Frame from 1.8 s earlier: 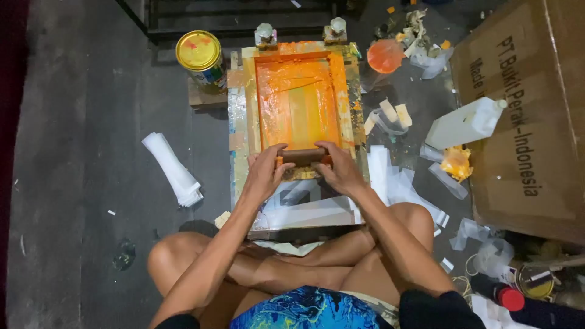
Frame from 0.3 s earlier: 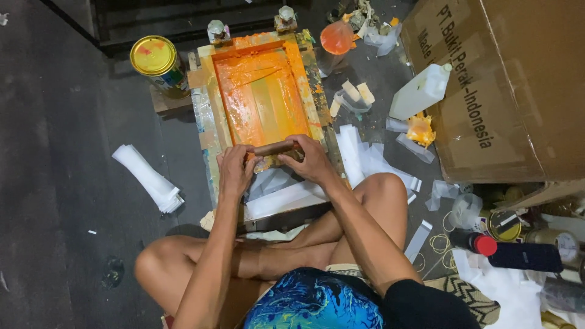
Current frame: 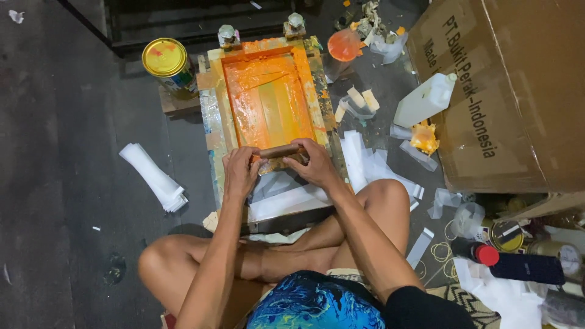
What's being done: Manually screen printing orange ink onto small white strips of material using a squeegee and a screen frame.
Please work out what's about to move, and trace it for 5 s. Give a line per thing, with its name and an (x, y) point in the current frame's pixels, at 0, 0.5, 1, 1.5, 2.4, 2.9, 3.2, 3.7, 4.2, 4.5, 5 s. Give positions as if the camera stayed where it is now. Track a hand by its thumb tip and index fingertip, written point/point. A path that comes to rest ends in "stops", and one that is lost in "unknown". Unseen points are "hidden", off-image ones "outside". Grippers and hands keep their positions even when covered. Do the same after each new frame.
wooden squeegee: (279, 152) (279, 159) (277, 130) (276, 124) (273, 116) (282, 156) (275, 118) (276, 130) (283, 156) (267, 111) (280, 144)
left hand: (264, 161)/(260, 154) (262, 165)/(262, 161) (265, 144)/(259, 143) (260, 135)/(261, 124) (257, 125)/(258, 114) (263, 162)/(266, 152) (259, 129)/(264, 117) (260, 150)/(265, 129) (271, 159)/(266, 159) (254, 117)/(258, 106) (264, 152)/(266, 142)
right hand: (285, 160)/(292, 144) (287, 166)/(292, 150) (291, 137)/(292, 121) (296, 128)/(291, 118) (285, 115)/(282, 109) (301, 159)/(293, 148) (290, 118)/(280, 110) (293, 133)/(280, 124) (303, 159)/(290, 148) (280, 115)/(272, 104) (298, 142)/(284, 132)

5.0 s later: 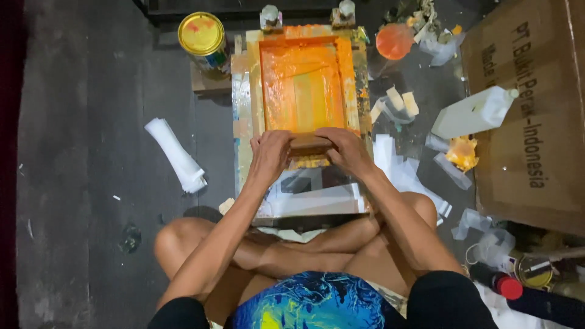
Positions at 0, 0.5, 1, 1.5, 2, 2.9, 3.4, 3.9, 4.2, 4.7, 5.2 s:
wooden squeegee: (309, 143) (306, 131) (302, 123) (305, 150) (298, 105) (305, 138) (301, 116) (304, 152) (305, 128) (300, 120) (304, 155)
left hand: (290, 149)/(293, 140) (287, 139)/(294, 128) (284, 128)/(289, 120) (291, 148)/(285, 147) (281, 108)/(285, 104) (286, 145)/(291, 138) (283, 120)/(287, 113) (284, 150)/(283, 151) (284, 134)/(290, 125) (282, 125)/(286, 117) (284, 156)/(289, 150)
right hand: (328, 144)/(315, 132) (324, 131)/(313, 122) (320, 126)/(310, 118) (328, 153)/(316, 140) (314, 109)/(306, 102) (326, 141)/(313, 132) (316, 121)/(309, 111) (325, 153)/(313, 143) (324, 132)/(314, 121) (317, 124)/(308, 116) (324, 156)/(314, 148)

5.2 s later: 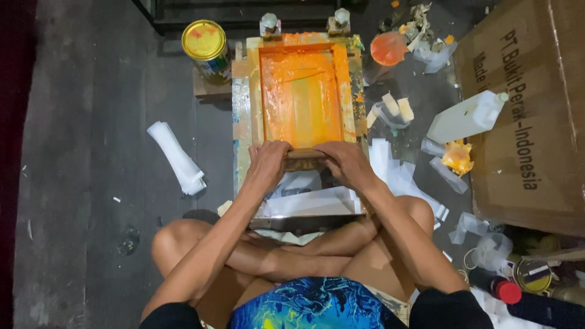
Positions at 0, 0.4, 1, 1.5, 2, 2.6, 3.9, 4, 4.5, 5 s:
wooden squeegee: (305, 155) (300, 105) (302, 144) (301, 123) (301, 120) (303, 149) (300, 146) (299, 128) (300, 110) (300, 152)
left hand: (285, 157)/(291, 151) (283, 110)/(287, 101) (284, 152)/(287, 145) (284, 133)/(288, 122) (284, 124)/(288, 118) (284, 152)/(289, 149) (279, 150)/(285, 148) (279, 135)/(284, 128) (283, 116)/(286, 110) (280, 159)/(287, 152)
right hand: (325, 156)/(315, 148) (316, 106)/(309, 98) (322, 148)/(314, 137) (322, 125)/(316, 119) (319, 125)/(311, 115) (323, 154)/(317, 147) (321, 153)/(314, 142) (320, 133)/(312, 123) (318, 115)/(311, 105) (318, 158)/(312, 149)

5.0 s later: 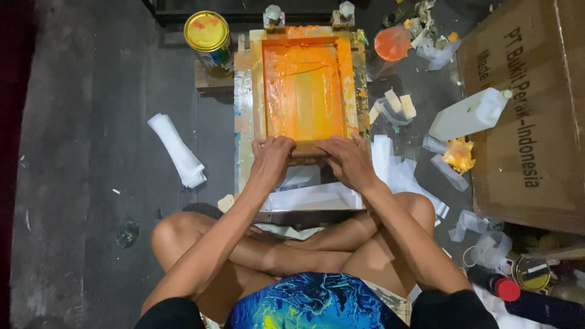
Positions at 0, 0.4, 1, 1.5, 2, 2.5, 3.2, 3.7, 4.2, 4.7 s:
wooden squeegee: (306, 150) (308, 115) (308, 136) (338, 132) (360, 126) (345, 120) stops
wooden screen frame with orange ink: (303, 97) (303, 97) (303, 97) (303, 97) (312, 104) (310, 105) (310, 73) (309, 96) (299, 97) (299, 97)
translucent white strip: hidden hidden hidden hidden hidden hidden (296, 143) (340, 151) (256, 102) (170, 153)
left hand: (286, 156)/(293, 150) (292, 120)/(296, 114) (291, 142)/(292, 139) (287, 164)/(272, 136) (286, 169)/(266, 141) (278, 164)/(258, 141) (270, 111)/(233, 84) (280, 164)/(260, 140) (218, 151)/(208, 141) (173, 167)/(176, 166)
right hand: (324, 155)/(318, 147) (323, 123)/(320, 112) (325, 141)/(320, 132) (340, 145)/(347, 138) (356, 140)/(370, 136) (342, 184)/(342, 179) (306, 180)/(307, 179) (392, 150)/(390, 145) (273, 116)/(268, 113) (187, 167)/(177, 166)

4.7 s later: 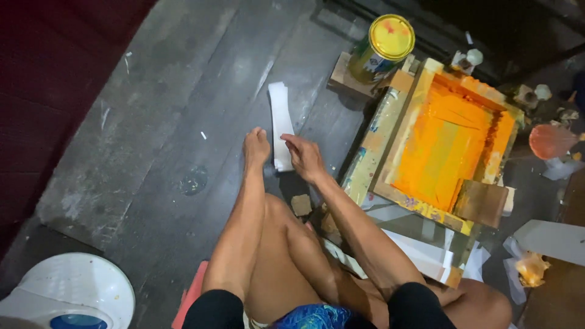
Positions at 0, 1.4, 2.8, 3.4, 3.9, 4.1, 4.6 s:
translucent white strip: (419, 255) (419, 255) (407, 236) (402, 236) (401, 233) (402, 227) (439, 239)
stack of white strips: (282, 126) (290, 115) stops
left hand: (262, 131)/(261, 130) (306, 142)/(300, 127) (365, 211)/(375, 216) (362, 215)/(374, 210) (363, 205)/(373, 203) (367, 204)/(371, 206) (410, 236)/(426, 214)
right hand: (289, 146)/(281, 139) (346, 180)/(343, 164) (408, 246)/(412, 233) (410, 247)/(415, 231) (409, 243)/(413, 229) (411, 241)/(413, 230) (449, 248)/(454, 249)

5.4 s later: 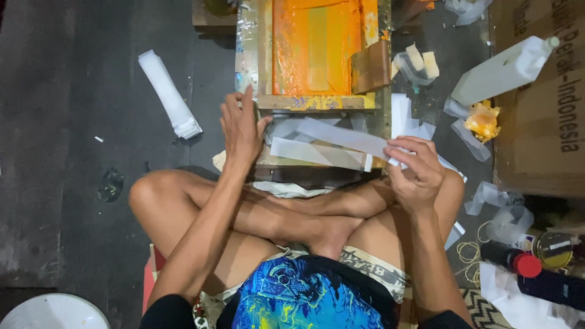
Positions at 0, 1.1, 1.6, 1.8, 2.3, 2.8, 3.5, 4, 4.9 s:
wooden screen frame with orange ink: (317, 46) outside (331, 14) (324, 39) (308, 48) stops
translucent white strip: (347, 139) (316, 83) (318, 92) hidden hidden hidden hidden hidden hidden
stack of white strips: (169, 94) (169, 94) (169, 94) (169, 94) (169, 94) (169, 94) (169, 94) (177, 103) (170, 98)
left hand: (272, 121)/(256, 91) (255, 47)/(244, 18) (265, 69)/(252, 47) (271, 107)/(259, 84) (337, 99)/(344, 98) (405, 123)/(400, 85) (228, 71)/(218, 42) (153, 108)/(179, 122) (161, 124)/(154, 126)
right hand: (386, 152)/(384, 154) (305, 139)/(317, 118) (320, 148)/(322, 127) (346, 149)/(346, 131) (424, 122)/(423, 110) (426, 131)/(416, 109) (273, 141)/(260, 119) (188, 120)/(205, 108) (197, 120)/(201, 110)

